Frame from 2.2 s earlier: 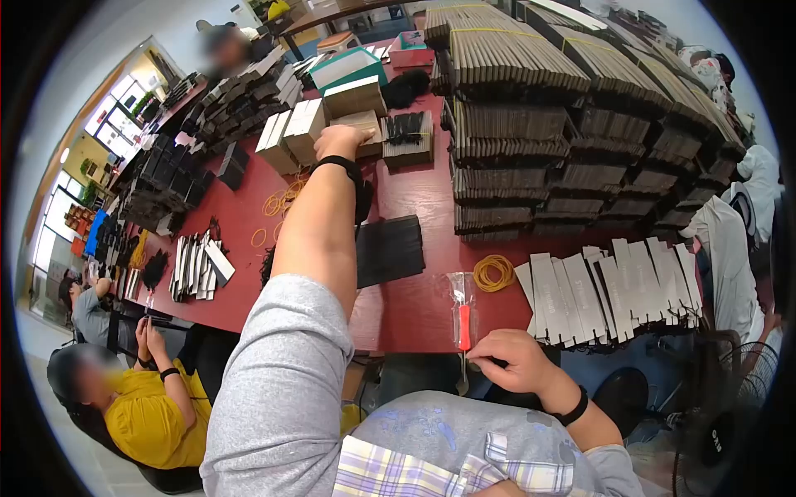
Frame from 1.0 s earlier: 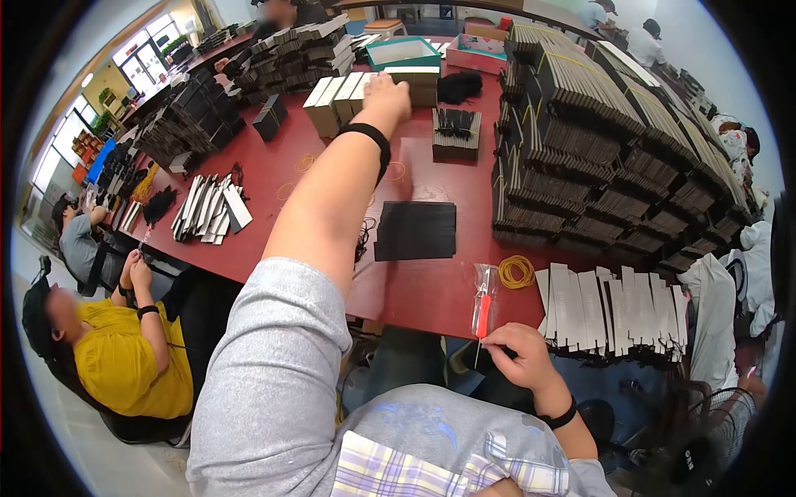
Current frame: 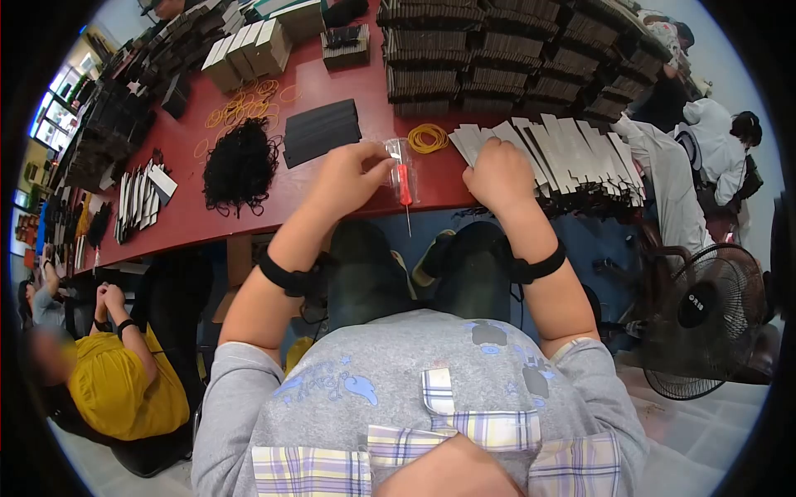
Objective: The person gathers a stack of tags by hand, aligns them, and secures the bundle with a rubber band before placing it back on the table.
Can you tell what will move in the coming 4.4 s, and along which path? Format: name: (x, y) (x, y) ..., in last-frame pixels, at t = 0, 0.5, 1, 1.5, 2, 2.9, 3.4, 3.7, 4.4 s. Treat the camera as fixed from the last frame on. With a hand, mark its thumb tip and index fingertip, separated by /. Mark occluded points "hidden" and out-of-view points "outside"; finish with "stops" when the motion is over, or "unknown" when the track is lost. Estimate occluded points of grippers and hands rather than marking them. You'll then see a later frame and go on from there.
bundle of stringed tags: (490, 144) (486, 135) (438, 156) (435, 162) (432, 164) (436, 163) (430, 166) stops
left hand: (391, 163)/(387, 159) (450, 145)/(452, 146) (434, 137)/(455, 136) (432, 139)/(445, 144) (435, 141)/(443, 144) (436, 144)/(453, 146) (425, 136)/(444, 146) stops
right hand: (479, 168)/(491, 157) (481, 161)/(491, 152) (439, 179)/(444, 153) (507, 165)/(528, 154) (489, 169)/(506, 162) (438, 164)/(448, 162) (527, 156)/(550, 154) (519, 152)/(539, 153) (523, 142)/(539, 150)

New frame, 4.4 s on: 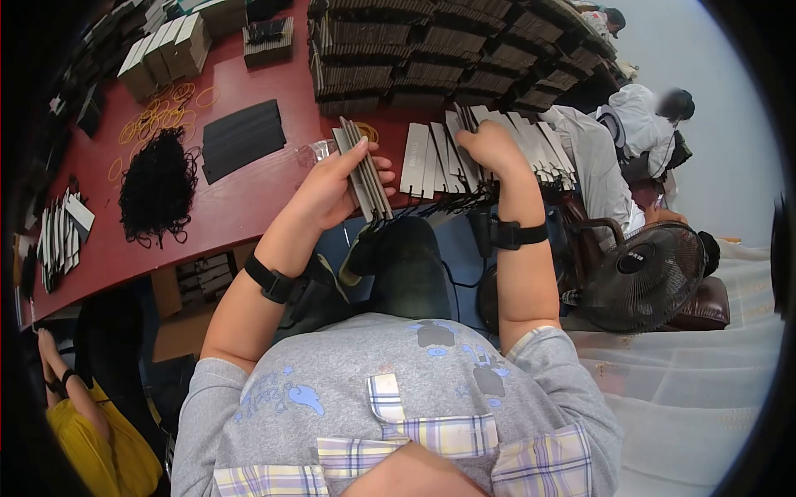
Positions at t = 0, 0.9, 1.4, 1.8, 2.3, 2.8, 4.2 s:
bundle of stringed tags: (364, 170) (364, 171) (364, 172) (371, 168) (374, 149) (378, 147) (414, 152)
left hand: (360, 140)/(379, 147) (361, 141)/(379, 146) (362, 141)/(379, 146) (381, 142)/(387, 135) (388, 145)/(390, 130) (396, 170)/(397, 133) (422, 187)/(414, 154)
right hand: (459, 138)/(473, 144) (474, 132)/(478, 136) (449, 147)/(469, 146) (432, 151)/(429, 149) (375, 173)/(368, 141) (362, 192)/(365, 140) (403, 137)/(413, 71)

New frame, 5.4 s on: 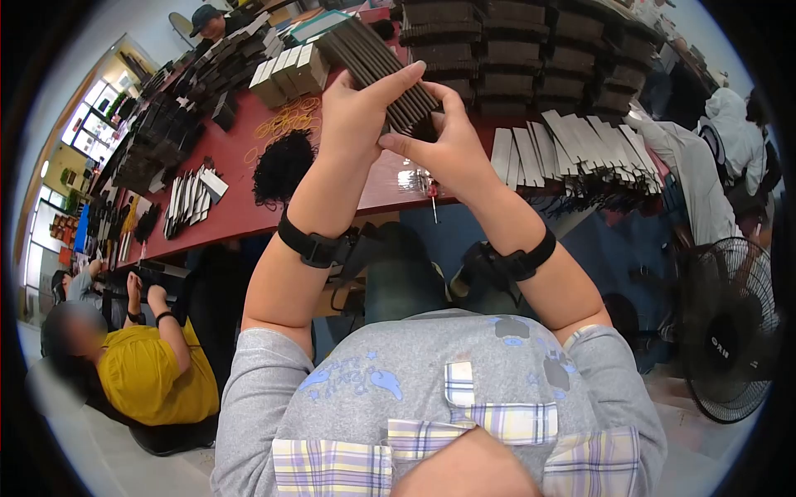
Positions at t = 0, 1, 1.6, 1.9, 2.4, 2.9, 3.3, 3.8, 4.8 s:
bundle of stringed tags: (378, 75) (382, 157) (373, 153) stops
bundle of stringed tags: hidden hidden hidden (575, 140) (586, 126) (599, 138) (599, 142) (593, 123) (479, 152)
left hand: (411, 71)/(404, 69) (385, 175)/(383, 139) (389, 172)/(386, 137) (393, 172)/(384, 134) (386, 170)/(375, 137) (448, 165)/(447, 134) (460, 167)/(464, 141) (482, 163)/(483, 144) (476, 125)/(487, 139)
right hand: (385, 140)/(417, 85) (409, 170)/(410, 147) (495, 131)/(511, 115) (559, 151)/(570, 144) (580, 126)/(585, 133) (584, 142)/(607, 151) (586, 147)/(608, 153) (591, 127)/(591, 140) (568, 150)/(590, 146)

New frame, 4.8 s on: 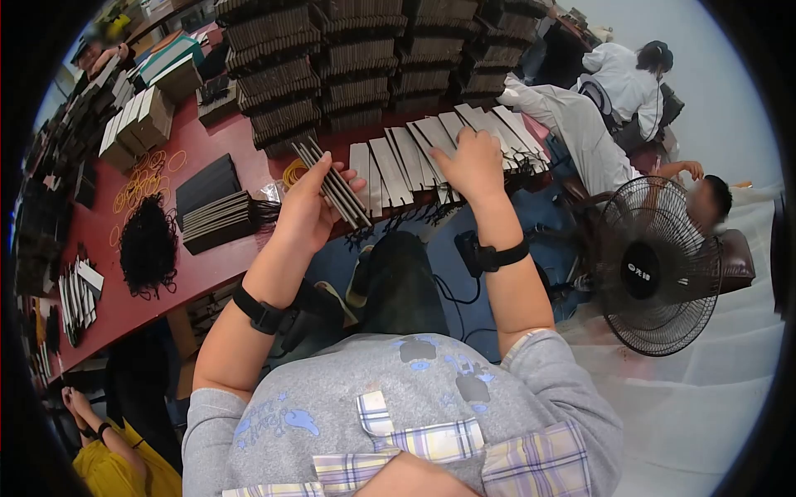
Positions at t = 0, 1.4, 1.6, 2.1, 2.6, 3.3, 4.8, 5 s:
bundle of stringed tags: (332, 185) (331, 195) (331, 195) (330, 196) (332, 197) (310, 186) (313, 198) (316, 186)
left hand: (324, 156)/(340, 166) (324, 168)/(340, 177) (324, 169)/(340, 177) (324, 168)/(340, 178) (325, 169)/(338, 178) (351, 174)/(340, 166) (323, 218)/(320, 177) (332, 212)/(323, 164)
right hand: (436, 152)/(462, 141) (435, 145)/(455, 155) (439, 138)/(457, 158) (456, 124)/(445, 132) (425, 155)/(455, 164) (353, 202)/(341, 197) (297, 215)/(279, 187) (298, 208)/(284, 185)

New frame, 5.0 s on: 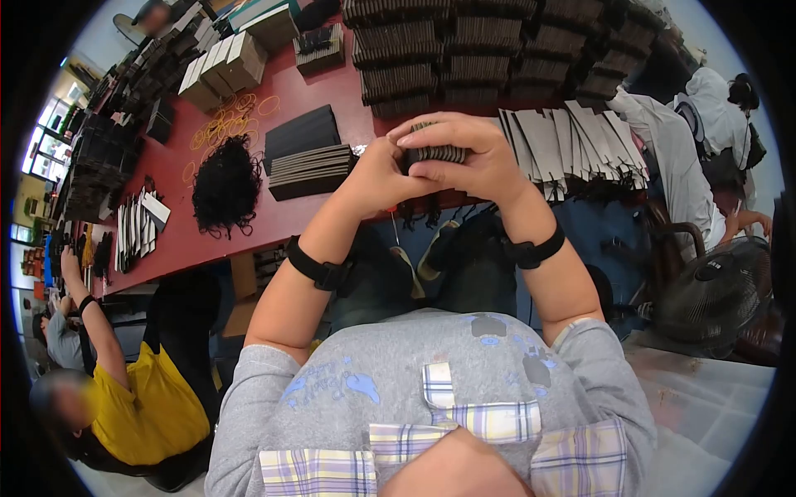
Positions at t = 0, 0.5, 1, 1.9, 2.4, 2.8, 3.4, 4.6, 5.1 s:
bundle of stringed tags: (437, 154) (421, 125) (306, 66) (284, 89) (309, 199) (316, 199) (318, 181) (312, 191) (312, 191)
thin bundle of stringed tags: hidden hidden hidden hidden hidden hidden hidden (561, 142) (522, 136)
left hand: (447, 185)/(443, 133) (454, 132)/(451, 114) (318, 32)/(335, 41) (289, 46)/(297, 50) (257, 181)/(251, 177) (330, 219)/(305, 173) (335, 202)/(312, 157) (372, 199)/(378, 180) (384, 201)/(391, 186)
right hand: (417, 174)/(407, 146) (459, 166)/(434, 71) (414, 188)/(419, 222) (315, 175)/(348, 118) (342, 226)/(347, 185) (346, 217)/(351, 180) (405, 207)/(411, 180) (557, 139)/(549, 142) (505, 145)/(531, 152)

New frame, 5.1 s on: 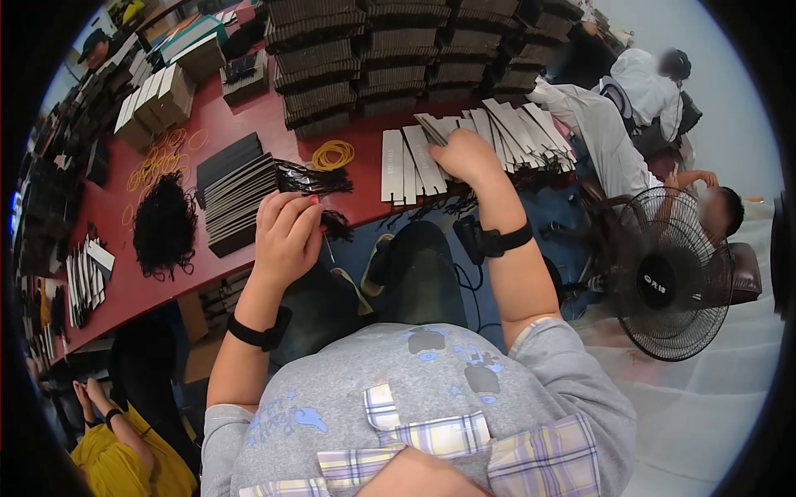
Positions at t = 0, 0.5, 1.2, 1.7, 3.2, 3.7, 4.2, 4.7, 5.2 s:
thin bundle of stringed tags: (443, 139) (449, 114) (371, 160) (362, 165) (225, 222) (251, 246) stops
left hand: (314, 222)/(319, 205) (328, 203)/(329, 183) (346, 139)/(368, 130) (386, 174)/(382, 149) (202, 196)/(207, 196) (240, 264)/(206, 239) (255, 254)/(237, 214) (254, 254)/(237, 217) (257, 246)/(224, 189)
right hand: (426, 151)/(453, 154) (446, 141)/(453, 126) (354, 197)/(357, 161) (404, 166)/(405, 110) (263, 240)/(267, 212) (281, 243)/(281, 223) (246, 175)/(249, 149) (247, 197)/(245, 165) (281, 245)/(244, 174)

